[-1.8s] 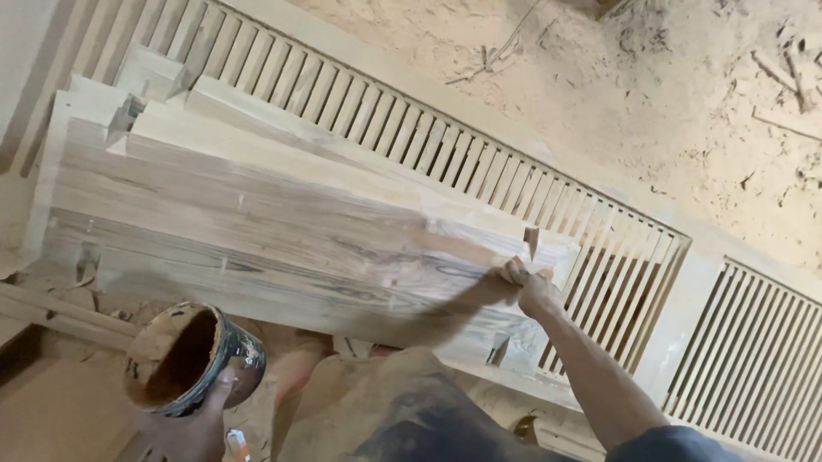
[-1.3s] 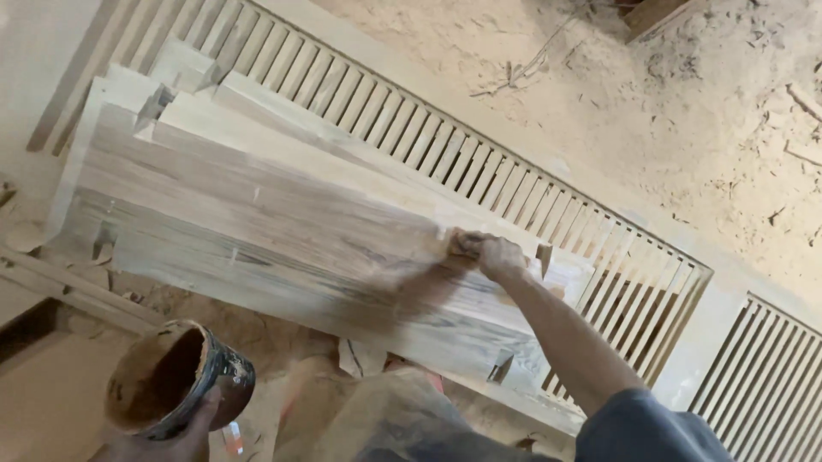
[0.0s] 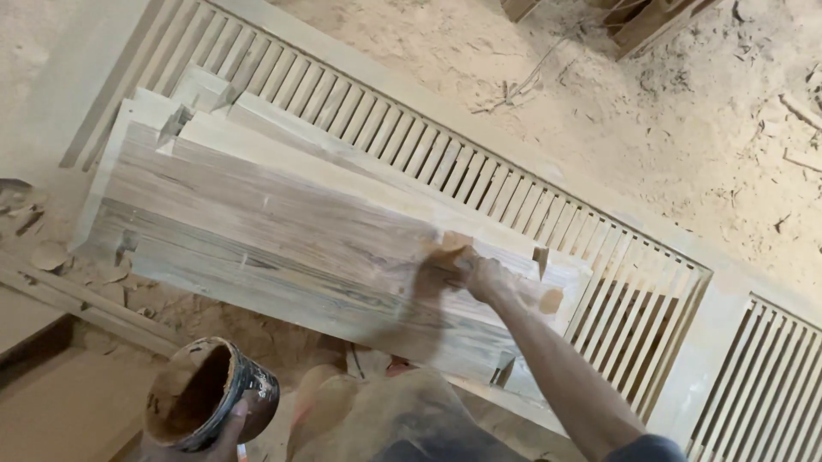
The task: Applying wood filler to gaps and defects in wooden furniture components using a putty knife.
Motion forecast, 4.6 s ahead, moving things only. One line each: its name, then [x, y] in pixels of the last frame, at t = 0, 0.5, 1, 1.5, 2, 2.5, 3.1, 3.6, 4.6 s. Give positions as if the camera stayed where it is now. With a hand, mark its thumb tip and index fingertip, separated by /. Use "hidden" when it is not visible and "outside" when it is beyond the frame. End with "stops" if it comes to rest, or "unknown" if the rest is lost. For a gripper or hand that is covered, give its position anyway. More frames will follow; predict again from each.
black can of brown wood filler: [209, 397] [212, 385] [293, 358] [497, 381] [507, 356] [446, 317] [428, 309] [397, 310] [381, 306]
putty knife with dark handle: [460, 261] [439, 252] [496, 300] [497, 408] [531, 403] [531, 396] [528, 379] [545, 368] [533, 375]
left hand: [238, 423]/[227, 390] [240, 425]/[245, 396] [333, 432]/[316, 375] [485, 418]/[510, 353] [494, 395]/[505, 321] [447, 351]/[442, 288] [439, 343]/[419, 291] [410, 343]/[386, 290] [400, 332]/[359, 274]
right hand: [470, 273]/[472, 263] [451, 266]/[451, 257] [504, 324]/[489, 295] [508, 433]/[501, 424] [533, 428]/[523, 406] [526, 418]/[547, 393] [529, 394]/[537, 377] [548, 373]/[550, 366] [545, 369]/[542, 363]

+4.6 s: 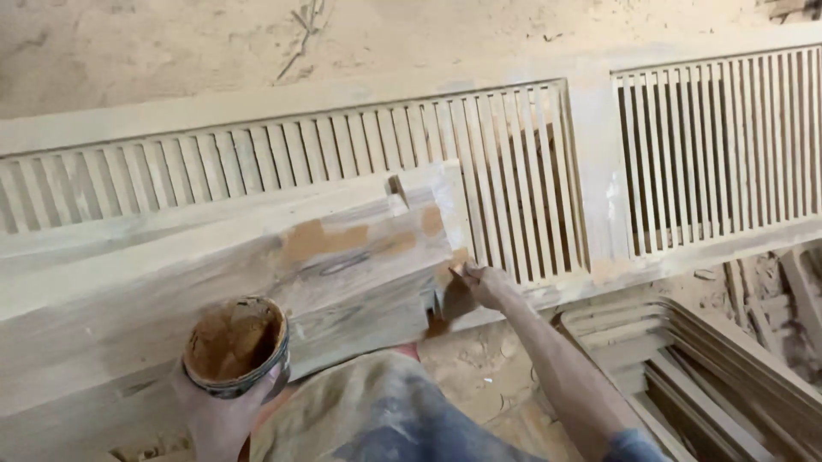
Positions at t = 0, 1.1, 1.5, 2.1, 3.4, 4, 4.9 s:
black can of brown wood filler: [238, 348] [178, 382] [160, 397] [121, 427] outside outside outside
putty knife with dark handle: [462, 273] [412, 278] [379, 294] [332, 309] [348, 287] [306, 313] [320, 333]
left hand: [275, 355]/[190, 339] [221, 398]/[129, 391] [192, 418]/[105, 408] [163, 442]/[69, 445] outside outside outside
right hand: [467, 263]/[466, 256] [413, 296]/[421, 271] [371, 307]/[387, 282] [344, 327]/[342, 312] [339, 308]/[340, 298] [304, 339]/[308, 309] [324, 347]/[332, 329]

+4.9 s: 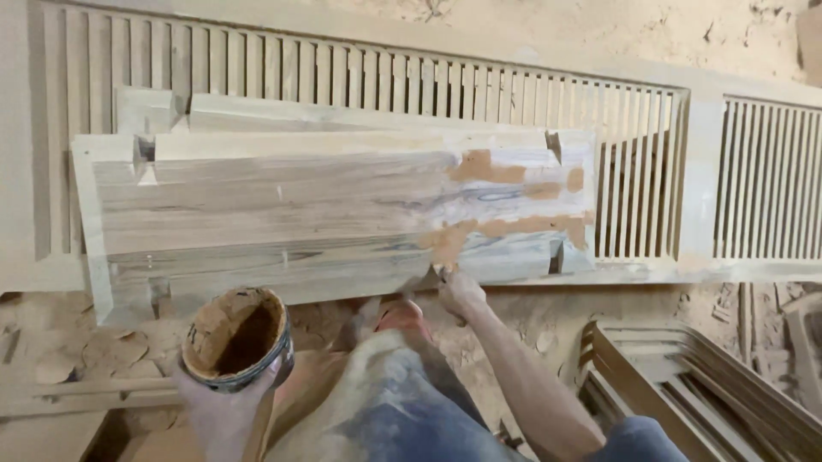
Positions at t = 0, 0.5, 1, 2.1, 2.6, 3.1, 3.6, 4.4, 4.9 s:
black can of brown wood filler: [238, 339] [235, 342] [343, 267] [216, 365] [117, 390] [133, 381] [146, 394] [175, 392] [204, 367]
putty knife with dark handle: [443, 271] [470, 262] [555, 245] [412, 277] [408, 249] [376, 239] [346, 261] [235, 368] [241, 373]
left hand: [274, 370]/[192, 344] [273, 365]/[186, 343] [373, 301]/[305, 260] [254, 382]/[173, 366] [161, 415]/[73, 413] [175, 403]/[88, 400] [179, 411]/[97, 407] [199, 424]/[115, 374] [237, 410]/[163, 340]
right hand: [448, 283]/[453, 270] [471, 265]/[474, 255] [538, 256]/[535, 249] [405, 290]/[419, 262] [415, 260]/[417, 253] [383, 265]/[380, 237] [343, 265]/[349, 240] [271, 363]/[244, 353] [268, 389]/[256, 373]

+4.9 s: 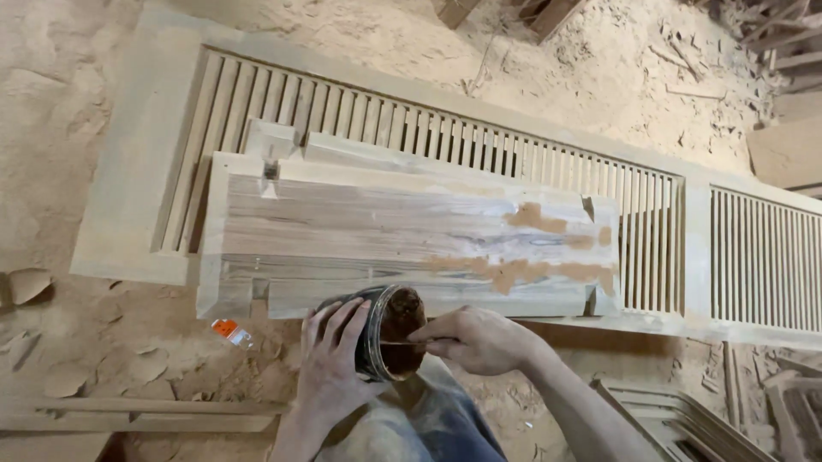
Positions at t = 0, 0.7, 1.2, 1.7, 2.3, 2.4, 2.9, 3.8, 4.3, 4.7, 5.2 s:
black can of brown wood filler: [383, 334] [428, 232] [424, 222] [419, 229] [305, 232] [301, 228] [316, 225] [243, 261] [177, 288] [126, 305] [136, 309]
putty knife with dark handle: [408, 343] [461, 247] [452, 240] [463, 279] [414, 230] [400, 225] [435, 221] [412, 218] [371, 228] [332, 204] [348, 199]
left hand: [396, 377]/[366, 304] [435, 276]/[415, 194] [435, 260]/[414, 183] [421, 271]/[399, 193] [336, 259]/[274, 216] [335, 258]/[271, 223] [355, 251]/[287, 219] [284, 279]/[199, 262] [221, 305]/[136, 291] [184, 313]/[94, 297] [194, 316]/[99, 304]
right hand: [437, 354]/[417, 345] [491, 269]/[471, 252] [483, 255]/[455, 241] [483, 293]/[476, 296] [410, 245]/[427, 224] [398, 247]/[413, 226] [443, 225]/[444, 230] [426, 229]/[414, 207] [375, 245]/[374, 226] [331, 224]/[341, 198] [354, 205]/[354, 205]

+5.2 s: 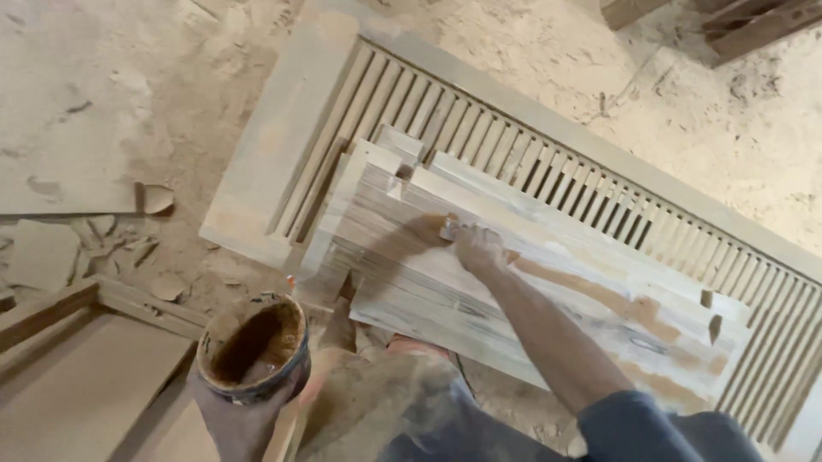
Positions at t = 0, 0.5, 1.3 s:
black can of brown wood filler: [254, 349] [291, 352] [249, 341]
putty knife with dark handle: [452, 228] [553, 286] [470, 277]
left hand: [301, 371]/[225, 334] [334, 381]/[261, 354] [290, 369]/[209, 343]
right hand: [458, 238]/[456, 234] [561, 300]/[549, 273] [475, 291]/[472, 271]

